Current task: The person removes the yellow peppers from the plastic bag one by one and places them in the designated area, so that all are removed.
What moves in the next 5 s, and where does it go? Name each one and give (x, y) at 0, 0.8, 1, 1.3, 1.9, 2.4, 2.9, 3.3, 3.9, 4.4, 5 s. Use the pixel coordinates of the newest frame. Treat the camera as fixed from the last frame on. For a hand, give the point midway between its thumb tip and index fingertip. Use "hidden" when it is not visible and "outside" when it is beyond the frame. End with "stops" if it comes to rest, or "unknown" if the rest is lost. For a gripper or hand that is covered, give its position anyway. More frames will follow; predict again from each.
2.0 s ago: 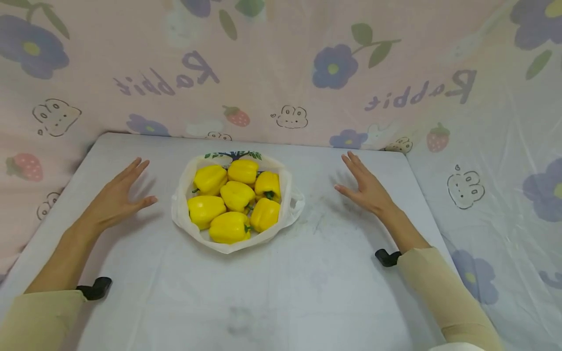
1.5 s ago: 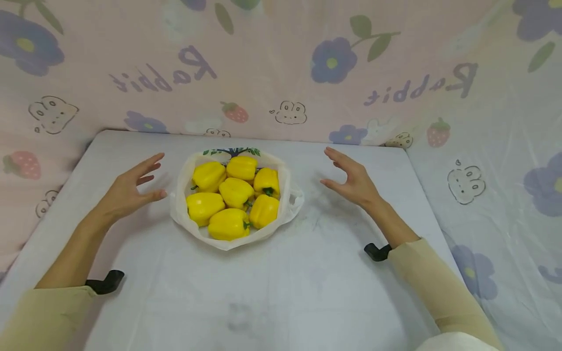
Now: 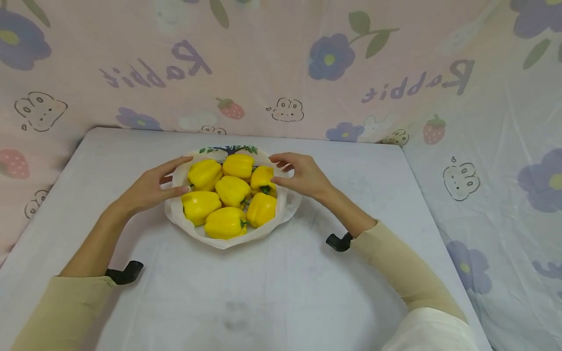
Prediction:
yellow bell pepper: (263, 179) (263, 179) (263, 178) (263, 178) (264, 175) (274, 161) (290, 151) (302, 146) (316, 144) stops
right hand: (272, 170) (262, 176) (261, 177) (260, 176) (262, 172) (272, 158) (288, 145) (299, 140) (315, 138) stops

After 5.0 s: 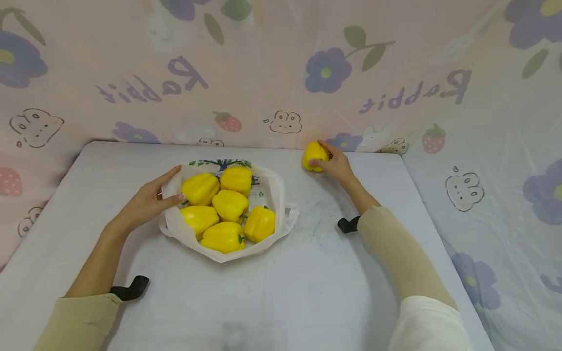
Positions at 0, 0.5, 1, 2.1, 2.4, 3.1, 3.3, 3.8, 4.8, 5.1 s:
right hand: (317, 149) (316, 149) (322, 145) (307, 162) (297, 172) (275, 198) (270, 205) (263, 215) (256, 223) (256, 223)

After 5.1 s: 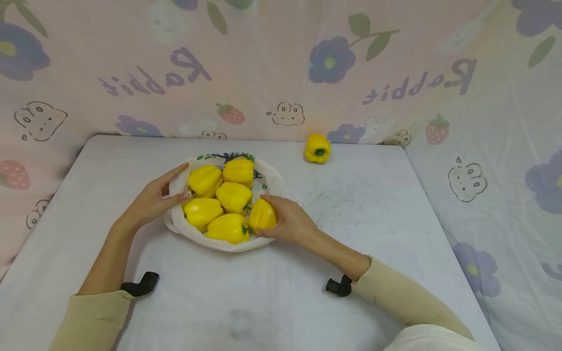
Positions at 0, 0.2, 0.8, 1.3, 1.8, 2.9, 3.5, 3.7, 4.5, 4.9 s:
yellow bell pepper: (263, 215) (264, 215) (272, 201) (285, 187) (299, 170) (336, 133) (345, 138) (345, 142) (339, 147) (336, 147)
right hand: (261, 215) (261, 214) (269, 201) (283, 186) (298, 169) (338, 131) (350, 134) (349, 138) (344, 142) (343, 142)

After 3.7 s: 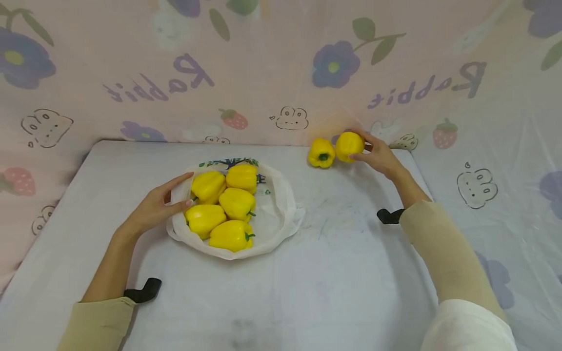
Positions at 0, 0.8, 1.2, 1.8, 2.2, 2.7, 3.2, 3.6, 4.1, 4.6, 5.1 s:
right hand: (354, 142) (349, 146) (347, 146) (345, 137) (332, 136) (309, 142) (285, 151) (264, 158) (250, 167) (244, 171) (241, 177)

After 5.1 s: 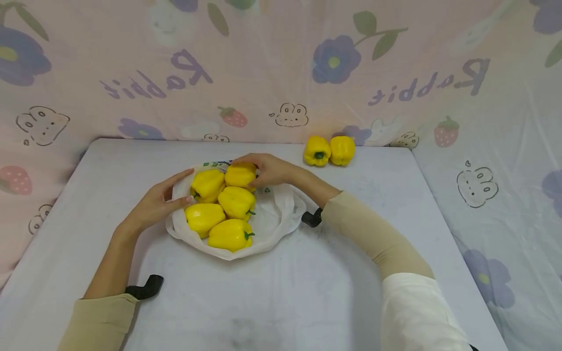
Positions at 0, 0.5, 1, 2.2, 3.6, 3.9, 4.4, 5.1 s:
yellow bell pepper: (241, 175) (243, 175) (252, 164) (311, 139) (362, 135) (368, 136) (370, 140) (363, 149)
right hand: (240, 176) (242, 174) (253, 159) (310, 134) (364, 126) (370, 128) (373, 132) (366, 140)

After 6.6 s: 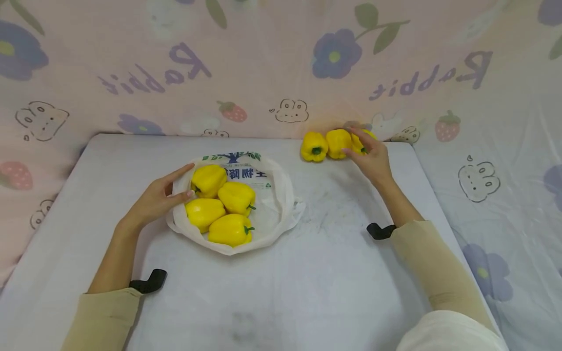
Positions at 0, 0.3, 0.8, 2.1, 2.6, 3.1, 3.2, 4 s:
yellow bell pepper: (236, 198) (236, 198) (236, 198) (236, 198) (236, 200) (242, 191) (245, 186) (284, 166)
right hand: (348, 139) (329, 149) (290, 165) (236, 191) (233, 198) (238, 189) (242, 185) (280, 161)

